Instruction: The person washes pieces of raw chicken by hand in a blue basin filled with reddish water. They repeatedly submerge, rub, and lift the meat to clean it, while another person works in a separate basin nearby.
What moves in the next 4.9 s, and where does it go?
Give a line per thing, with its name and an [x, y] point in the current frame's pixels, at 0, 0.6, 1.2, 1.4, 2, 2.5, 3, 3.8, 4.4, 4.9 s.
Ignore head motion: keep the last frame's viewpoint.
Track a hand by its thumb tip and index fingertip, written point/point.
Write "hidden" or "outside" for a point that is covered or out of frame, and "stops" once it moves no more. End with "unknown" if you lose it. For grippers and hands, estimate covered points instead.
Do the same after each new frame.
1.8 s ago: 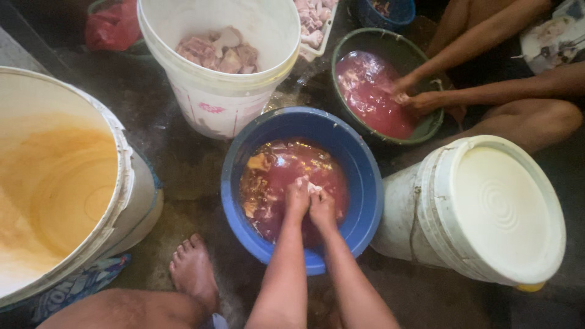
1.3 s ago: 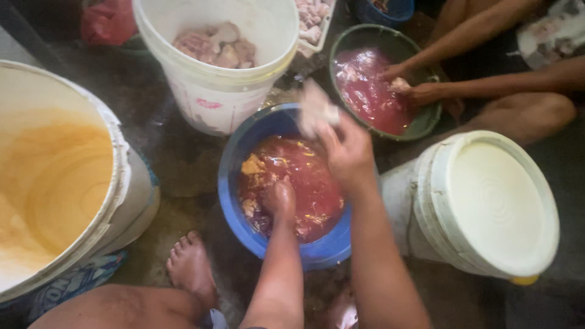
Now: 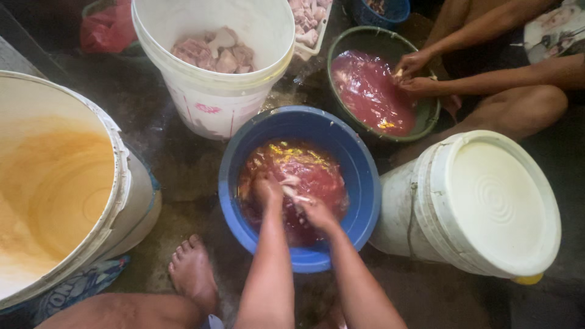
raw chicken piece: [292, 191] [303, 191] [294, 207] [289, 200] [291, 195] [308, 143] hidden hidden hidden hidden
left hand: [273, 169]/[274, 176] [289, 173]/[294, 192] [293, 186]/[284, 180] [283, 174]/[286, 174] [274, 164]/[281, 174] [283, 168]/[260, 155] [311, 205]/[302, 205] [299, 173]/[301, 186] [307, 181]/[313, 177] [314, 191]/[317, 179]
right hand: [299, 201]/[296, 200] [326, 187]/[317, 196] [296, 209]/[298, 211] [294, 198]/[293, 208] [302, 192]/[295, 197] [324, 147]/[325, 142] [325, 177]/[328, 171] [311, 193]/[316, 184] [311, 192]/[312, 176] [315, 188]/[312, 183]

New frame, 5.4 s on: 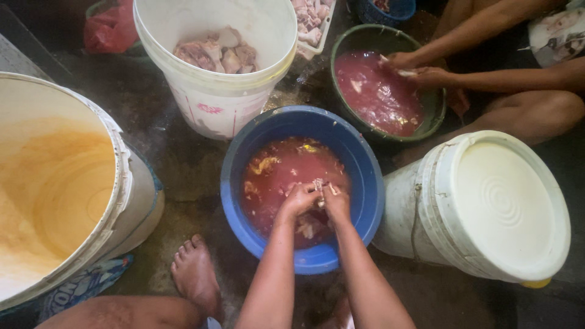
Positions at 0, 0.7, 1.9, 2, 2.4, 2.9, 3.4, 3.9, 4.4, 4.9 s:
raw chicken piece: [319, 190] [316, 194] [299, 186] [299, 186] [286, 176] [300, 202] [309, 182] [311, 181] [232, 29] hidden
left hand: [319, 193]/[320, 185] [310, 187]/[313, 183] [304, 180]/[307, 185] [302, 179]/[290, 176] [276, 162]/[283, 173] [305, 209]/[297, 187] [296, 172]/[304, 183] [287, 172]/[281, 178] [290, 198]/[270, 168] [314, 186]/[317, 192]
right hand: [324, 186]/[320, 188] [324, 183]/[321, 185] [306, 185]/[302, 191] [308, 186]/[303, 191] [317, 208]/[320, 210] [302, 190]/[299, 202] [318, 180]/[310, 180] [313, 176]/[312, 176] [322, 118]/[326, 95] [323, 180]/[316, 186]

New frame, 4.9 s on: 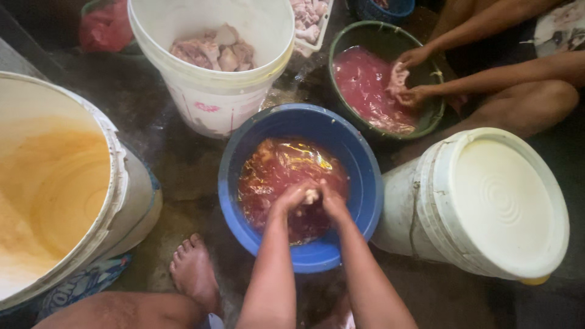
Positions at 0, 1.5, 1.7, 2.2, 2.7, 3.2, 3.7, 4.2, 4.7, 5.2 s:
raw chicken piece: [310, 196] [312, 199] [313, 191] [312, 192] [307, 176] [310, 185] [316, 184] [314, 183] [304, 191] [308, 185]
left hand: [313, 186]/[316, 192] [314, 186]/[315, 181] [313, 182]/[314, 184] [313, 185]/[310, 194] [308, 180]/[307, 179] [309, 185]/[309, 185] [310, 186]/[310, 190] [305, 185]/[306, 190] [294, 176]/[274, 164] [312, 180]/[311, 191]
right hand: [322, 180]/[315, 186] [318, 187]/[313, 191] [316, 186]/[316, 178] [319, 187]/[321, 189] [313, 191]/[313, 174] [314, 190]/[313, 180] [331, 179]/[330, 176] [327, 181]/[328, 175] [306, 197]/[305, 186] [314, 184]/[307, 182]

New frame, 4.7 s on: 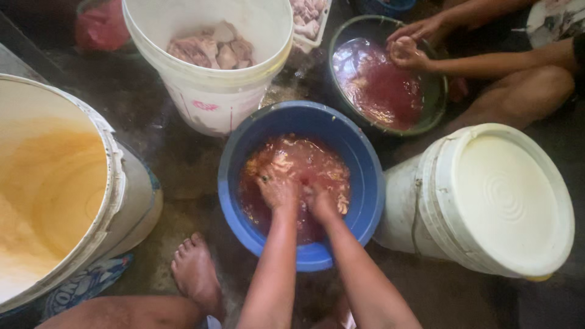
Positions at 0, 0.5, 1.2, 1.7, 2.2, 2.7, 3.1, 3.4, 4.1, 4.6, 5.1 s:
raw chicken piece: [306, 190] [310, 184] [311, 186] [311, 182] [313, 189] [304, 186] [302, 181] [296, 183] [282, 174] [311, 198] [308, 163]
left hand: [296, 176]/[276, 163] [314, 179]/[313, 190] [294, 168]/[314, 183] [310, 175]/[313, 177] [307, 175]/[314, 178] [297, 169]/[300, 168] [298, 167]/[298, 170] [291, 174]/[294, 173] [278, 164]/[285, 167] [318, 194]/[316, 199] [293, 173]/[296, 187]
right hand: [308, 197]/[307, 185] [316, 183]/[309, 182] [317, 183]/[312, 191] [312, 183]/[311, 183] [324, 184]/[313, 191] [320, 181]/[315, 180] [315, 180]/[304, 186] [297, 194]/[299, 186] [307, 197]/[301, 202] [316, 183]/[306, 188] [308, 161]/[309, 153]

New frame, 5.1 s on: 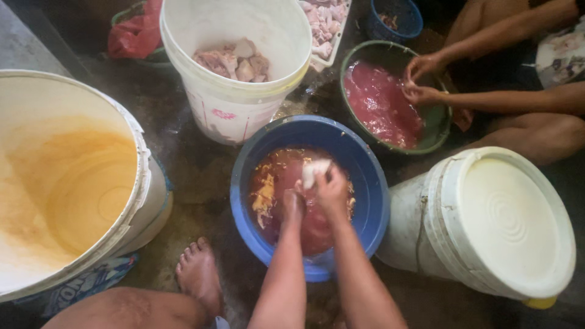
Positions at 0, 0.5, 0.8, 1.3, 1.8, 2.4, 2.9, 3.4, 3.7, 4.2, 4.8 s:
raw chicken piece: [314, 172] [240, 51] [240, 51] [240, 51] [240, 51] [240, 51] [240, 51] [240, 51] hidden hidden hidden
raw chicken piece: hidden hidden hidden [309, 198] [305, 210] [311, 215] [301, 208] [312, 99] hidden hidden hidden
raw chicken piece: hidden hidden hidden hidden hidden hidden hidden [302, 222] [306, 207] [315, 198] [317, 199]
left hand: [299, 181]/[300, 195] [312, 174]/[292, 149] [305, 180]/[290, 163] [308, 186]/[292, 191] [309, 191]/[305, 181] [310, 189]/[305, 192] [297, 185]/[299, 193] [299, 188]/[296, 196] [296, 178]/[298, 188] [275, 173]/[268, 171] [312, 191]/[314, 194]
right hand: [316, 169]/[318, 162] [318, 150]/[327, 143] [317, 185]/[323, 167] [314, 199]/[318, 192] [309, 196]/[309, 195] [321, 197]/[314, 192] [304, 202]/[304, 197] [325, 146]/[333, 118] [320, 181]/[323, 180] [316, 198]/[313, 193] [322, 194]/[323, 190]

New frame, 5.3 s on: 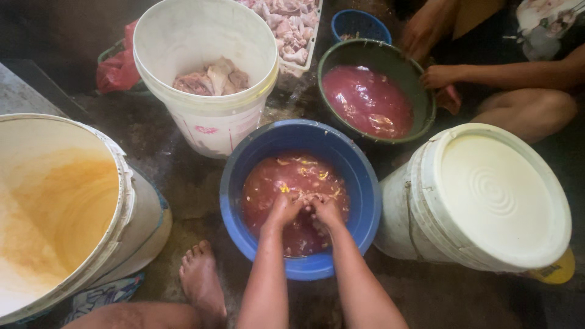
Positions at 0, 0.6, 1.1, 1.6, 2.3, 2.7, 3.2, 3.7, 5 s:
raw chicken piece: [308, 203] [303, 207] [300, 190] [298, 199] [287, 157] [215, 76] stops
raw chicken piece: hidden hidden hidden hidden hidden hidden [299, 221] [307, 205] [300, 201]
left hand: [303, 201]/[303, 199] [297, 203]/[296, 201] [288, 191]/[286, 191] [285, 196]/[283, 193] [276, 152]/[278, 156] [256, 97]/[245, 95] [315, 190]/[308, 188] [306, 207]/[307, 206] [291, 185]/[293, 190]
right hand: [312, 200]/[308, 202] [304, 208]/[308, 206] [317, 195]/[324, 190] [306, 204]/[305, 208] [316, 219]/[322, 214] [313, 217]/[325, 208] [301, 209]/[297, 208] [321, 200]/[323, 202] [300, 205]/[297, 206]

